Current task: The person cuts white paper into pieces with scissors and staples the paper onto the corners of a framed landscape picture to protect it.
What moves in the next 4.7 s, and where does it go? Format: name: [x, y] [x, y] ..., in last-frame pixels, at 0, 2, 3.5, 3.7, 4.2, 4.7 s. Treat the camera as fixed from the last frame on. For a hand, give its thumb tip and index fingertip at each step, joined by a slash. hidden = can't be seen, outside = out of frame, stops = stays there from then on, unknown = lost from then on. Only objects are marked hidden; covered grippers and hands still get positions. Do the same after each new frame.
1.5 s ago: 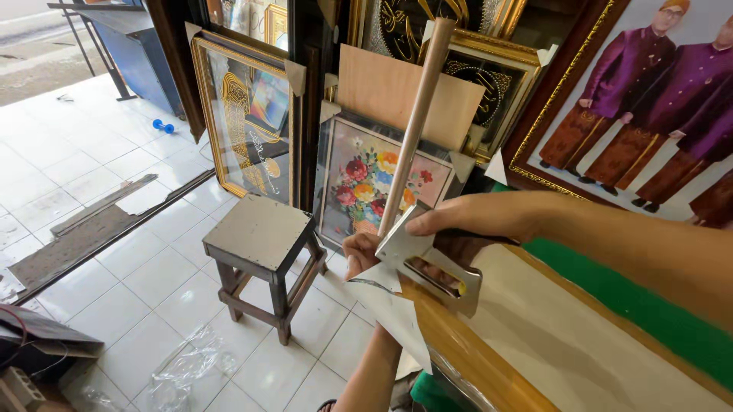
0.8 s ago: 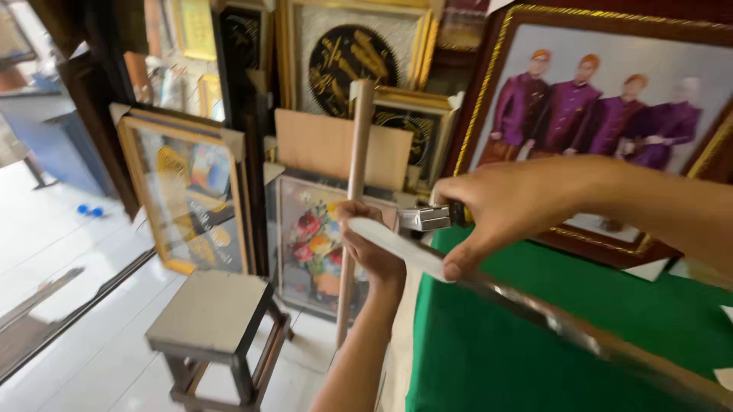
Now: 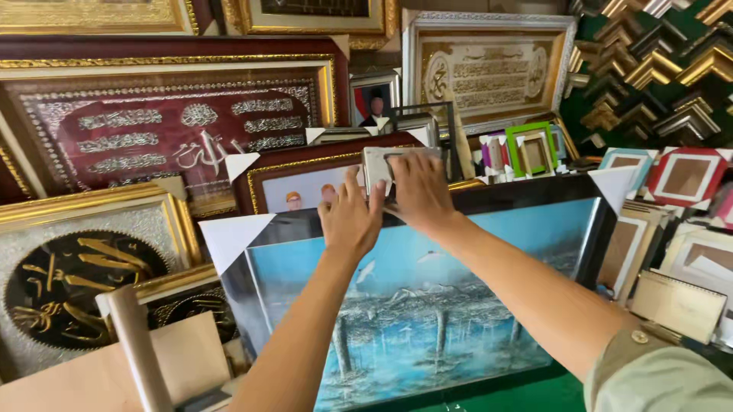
black-framed blue landscape picture: [424, 298] [358, 271] [397, 226] [395, 226] [369, 167] [348, 277]
right hand: [368, 204]/[392, 173] [472, 298]/[471, 317] [456, 200]/[476, 192] [460, 232]/[465, 224] [438, 159]/[447, 142] [352, 205]/[335, 164]

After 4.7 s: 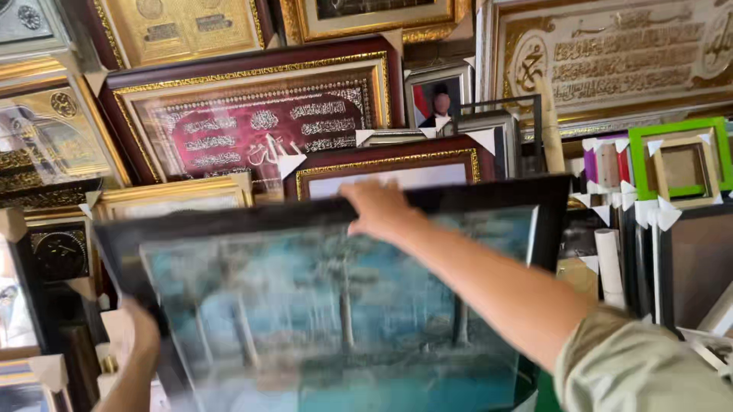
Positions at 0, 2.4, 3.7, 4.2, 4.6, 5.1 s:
black-framed blue landscape picture: [338, 320] hidden [461, 356] [465, 352] [467, 343] [484, 353]
white paper piece: hidden [631, 314] [632, 258] [623, 239] [622, 233] [605, 262]
right hand: [348, 243]/[337, 195] [642, 314]/[636, 302] [595, 288]/[611, 278] [574, 275]/[590, 244] [573, 256]/[565, 243] [611, 338]/[588, 335]

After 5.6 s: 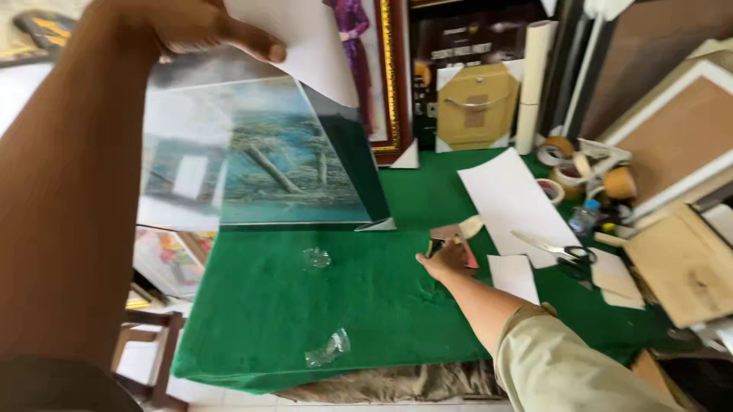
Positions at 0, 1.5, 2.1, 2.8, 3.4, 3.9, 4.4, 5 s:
black-framed blue landscape picture: [206, 149] [120, 385] [102, 384] [154, 245] [151, 184] [123, 186] [110, 223] outside
metal staple gun: [451, 246] [313, 330] [295, 357] [300, 148] [361, 10] outside [325, 22] outside
white paper piece: [379, 224] [387, 318] [374, 326] [387, 317] [383, 268] [381, 239] [380, 264] [368, 327]
white paper piece: [304, 46] outside outside [256, 170] [306, 47] [359, 66] [355, 116] [177, 311]
left hand: [284, 67]/[297, 38] outside outside [244, 230]/[261, 180] [308, 11]/[300, 33] [367, 36]/[366, 63] [334, 94]/[327, 104] [68, 352]/[173, 322]
right hand: [413, 256]/[453, 240] [326, 351]/[344, 331] [285, 388]/[313, 364] [309, 209]/[292, 150] [330, 54]/[356, 56] [342, 76]/outside [306, 115]/[318, 56] [183, 411]/[131, 300]

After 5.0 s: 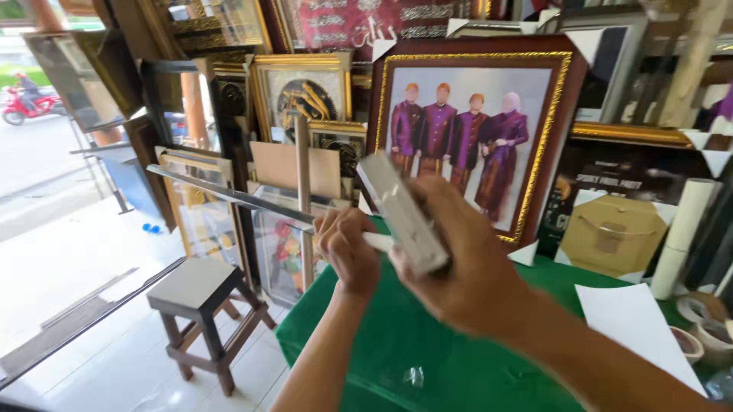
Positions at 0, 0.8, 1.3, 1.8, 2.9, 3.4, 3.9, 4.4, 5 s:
black-framed blue landscape picture: [281, 212] [279, 273] [284, 274] [279, 281] [385, 182] [423, 138] [450, 163] [464, 182] [464, 182]
metal staple gun: [403, 214] [317, 318] [316, 303] [312, 303] [620, 121] [662, 57] [682, 181] [555, 370] [553, 384]
white paper piece: [470, 312] [439, 362] [445, 361] [443, 342] hidden hidden [541, 240] [556, 302] [556, 302]
white paper piece: [378, 241] [265, 374] [266, 366] [261, 364] [578, 125] [630, 61] [646, 107] [625, 129] [625, 129]
left hand: [340, 231]/[364, 252] [184, 359]/[264, 355] [190, 370]/[250, 334] [189, 373]/[190, 329] [423, 117]/[420, 92] [477, 75]/[470, 55] [514, 107]/[504, 88] [580, 346]/[577, 334] [576, 354]/[569, 347]
right hand: [401, 262]/[402, 208] [289, 318]/[302, 326] [319, 299]/[318, 297] [300, 306]/[297, 309] [579, 128]/[609, 125] [630, 57]/[661, 63] [661, 179]/[681, 189] [526, 358]/[556, 358] [612, 396]/[626, 404]

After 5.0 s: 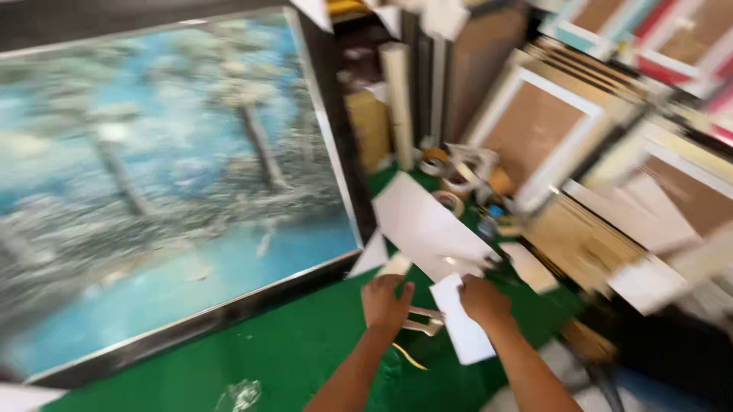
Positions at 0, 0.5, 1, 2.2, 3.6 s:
black-framed blue landscape picture: [155, 189] [155, 189] [155, 189] [155, 189] [73, 282]
metal staple gun: [418, 324] [418, 324] [403, 330] hidden hidden
white paper piece: [463, 320] [461, 299] [452, 321] outside outside
left hand: [417, 285]/[404, 278] [269, 332]/[267, 324] [435, 382]/[429, 352] outside outside
right hand: [450, 287]/[455, 280] [420, 299]/[441, 273] [399, 326]/[427, 308] outside outside

